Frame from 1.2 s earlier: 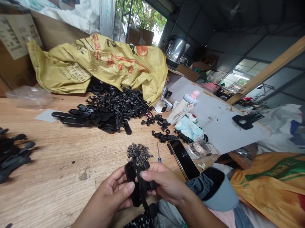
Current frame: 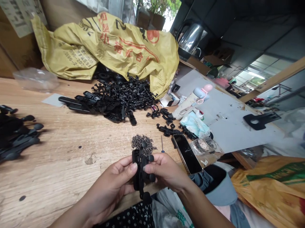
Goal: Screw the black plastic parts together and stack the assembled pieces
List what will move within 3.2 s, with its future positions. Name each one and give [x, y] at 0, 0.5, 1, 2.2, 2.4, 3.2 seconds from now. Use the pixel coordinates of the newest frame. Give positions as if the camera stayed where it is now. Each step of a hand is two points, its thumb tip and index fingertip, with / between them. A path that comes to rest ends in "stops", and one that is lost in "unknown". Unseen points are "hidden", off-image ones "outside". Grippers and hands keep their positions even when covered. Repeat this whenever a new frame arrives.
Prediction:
black plastic clamp with knobbed arms: [145, 171] [138, 167] [125, 148] stops
black oval plastic cover: [136, 170] [134, 166] [123, 148] [119, 147] [119, 147] [121, 146]
small purple-handled screwdriver: [163, 149] [163, 149] [166, 150] [143, 128] [142, 127] [151, 142]
left hand: [140, 166]/[146, 153] [141, 160]/[146, 155] [134, 140]/[131, 143] [128, 139]/[128, 140] stops
right hand: [143, 168]/[144, 168] [136, 165]/[143, 162] [160, 147]/[155, 145] [138, 134]/[138, 132] [137, 135]/[137, 132] [142, 157]/[140, 148]

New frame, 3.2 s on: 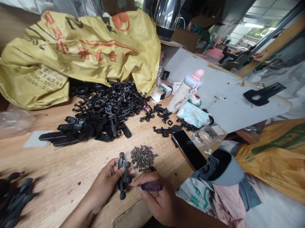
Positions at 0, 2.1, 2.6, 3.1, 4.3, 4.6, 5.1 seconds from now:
small purple-handled screwdriver: [146, 186] [179, 151] stops
black plastic clamp with knobbed arms: hidden hidden [143, 116] [134, 127] [134, 154] [127, 145] [124, 143]
right hand: [143, 190]/[137, 184] [114, 138]/[112, 131] [145, 113]/[143, 115] [153, 133]/[148, 130] [145, 152]/[146, 132] [136, 156]/[126, 147] [143, 137]/[138, 139]

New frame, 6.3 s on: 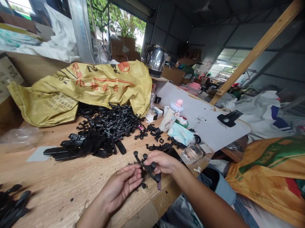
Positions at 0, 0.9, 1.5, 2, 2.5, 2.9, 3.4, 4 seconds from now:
black plastic clamp with knobbed arms: [148, 167] [155, 167] [143, 177] [143, 173] [139, 176] [140, 174] [140, 176] [136, 179]
black oval plastic cover: hidden [101, 144] [127, 177] [132, 178] [131, 176] [131, 174] [132, 177] [133, 180]
left hand: [136, 170]/[140, 168] [104, 146]/[101, 147] [127, 170]/[129, 168] [130, 172]/[136, 165] [131, 173]/[134, 163] [132, 171]/[133, 161] [132, 172]/[137, 165] [134, 173]/[139, 170]
right hand: [144, 164]/[151, 163] [152, 164]/[158, 163] [141, 172]/[138, 174] [141, 168]/[139, 172] [137, 169]/[135, 173] [138, 168]/[138, 172] [137, 172]/[143, 176] [132, 178]/[142, 175]

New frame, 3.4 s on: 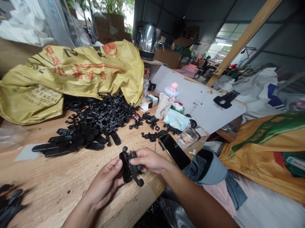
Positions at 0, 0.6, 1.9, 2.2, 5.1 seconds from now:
small purple-handled screwdriver: [155, 149] [155, 149] [118, 164] [124, 164] [154, 157]
black plastic clamp with knobbed arms: [133, 165] [130, 169] [111, 180] [112, 179] hidden
black oval plastic cover: [125, 168] [126, 170] [108, 182] [109, 180] hidden
left hand: [125, 162]/[130, 155] [127, 164]/[132, 160] [116, 172]/[116, 168] [116, 172]/[115, 165] [27, 107]/[39, 89]
right hand: [129, 162]/[137, 165] [126, 169]/[136, 165] [120, 166]/[115, 164] [123, 171]/[119, 169] [13, 163]/[60, 111]

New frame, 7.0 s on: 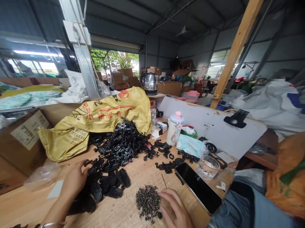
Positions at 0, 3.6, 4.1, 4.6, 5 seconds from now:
black plastic clamp with knobbed arms: hidden hidden [122, 207] [120, 215] [134, 227]

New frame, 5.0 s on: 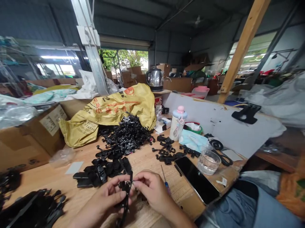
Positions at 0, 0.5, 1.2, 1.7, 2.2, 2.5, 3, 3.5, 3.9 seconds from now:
black plastic clamp with knobbed arms: [126, 196] [125, 188] [130, 202] [145, 186] [146, 186] [156, 176] [150, 195] [147, 190] [143, 195]
black oval plastic cover: hidden hidden hidden hidden hidden [115, 160] [118, 197] [134, 198] [131, 186]
left hand: [127, 191]/[131, 178] [125, 188]/[121, 175] [132, 192]/[132, 181] [112, 186]/[117, 176] [124, 163]/[121, 160] [116, 163]/[117, 157] [119, 199]/[119, 197] [138, 197]/[140, 193] [129, 185]/[132, 179]
right hand: [134, 182]/[132, 182] [140, 199]/[135, 196] [132, 208]/[132, 202] [139, 180]/[142, 184] [140, 179]/[143, 184] [150, 171]/[152, 176] [146, 186]/[146, 192] [142, 182]/[143, 184] [141, 186]/[140, 190]

